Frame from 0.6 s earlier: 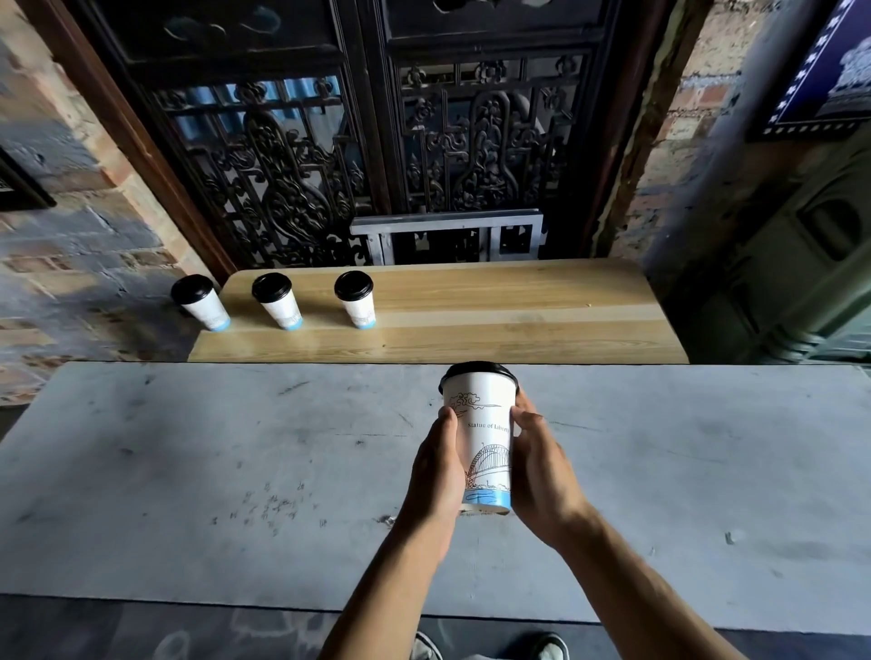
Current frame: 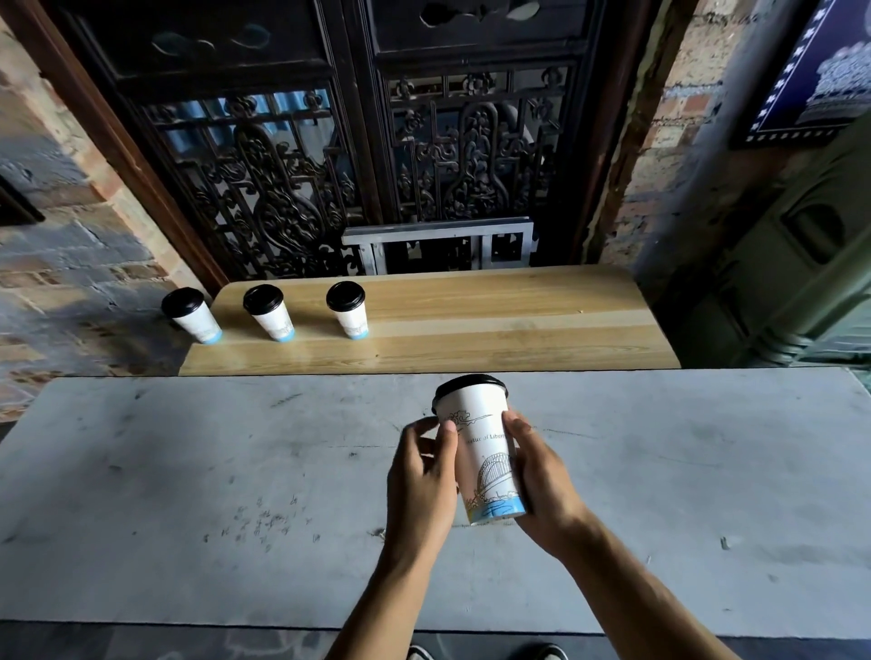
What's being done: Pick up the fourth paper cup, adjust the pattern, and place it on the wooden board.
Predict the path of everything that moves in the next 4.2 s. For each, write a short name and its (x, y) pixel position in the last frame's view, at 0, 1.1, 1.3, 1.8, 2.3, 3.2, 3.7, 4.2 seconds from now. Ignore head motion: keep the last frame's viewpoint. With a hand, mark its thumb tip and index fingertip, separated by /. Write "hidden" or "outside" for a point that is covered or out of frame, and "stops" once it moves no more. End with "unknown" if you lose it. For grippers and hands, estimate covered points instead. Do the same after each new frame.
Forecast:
left hand: (447, 421)/(448, 423) (438, 435)/(459, 422) (438, 443)/(458, 426) (459, 431)/(455, 423) (448, 442)/(464, 431) (448, 450)/(469, 427) (470, 445)/(465, 436) (439, 457)/(460, 428)
right hand: (501, 413)/(474, 408) (505, 435)/(499, 395) (501, 435)/(503, 397) (519, 434)/(507, 386) (510, 433)/(496, 392) (518, 437)/(509, 391) (513, 439)/(508, 390) (502, 441)/(500, 403)

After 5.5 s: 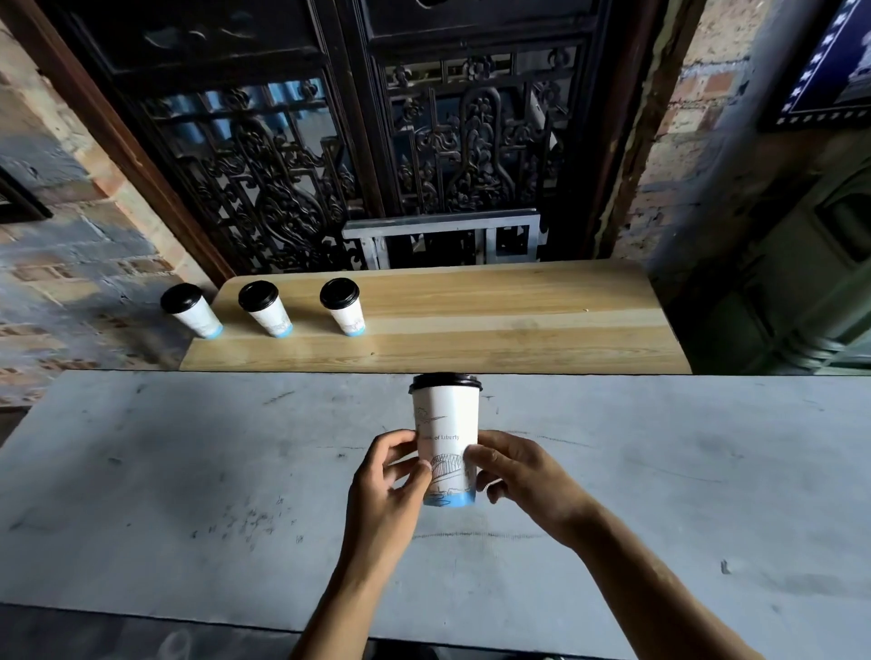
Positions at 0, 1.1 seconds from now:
white patterned paper cup with black lid: (446, 437) (426, 315)
left hand: (421, 463)/(420, 441) (422, 336)/(415, 316)
right hand: (470, 450)/(453, 455) (425, 336)/(432, 315)

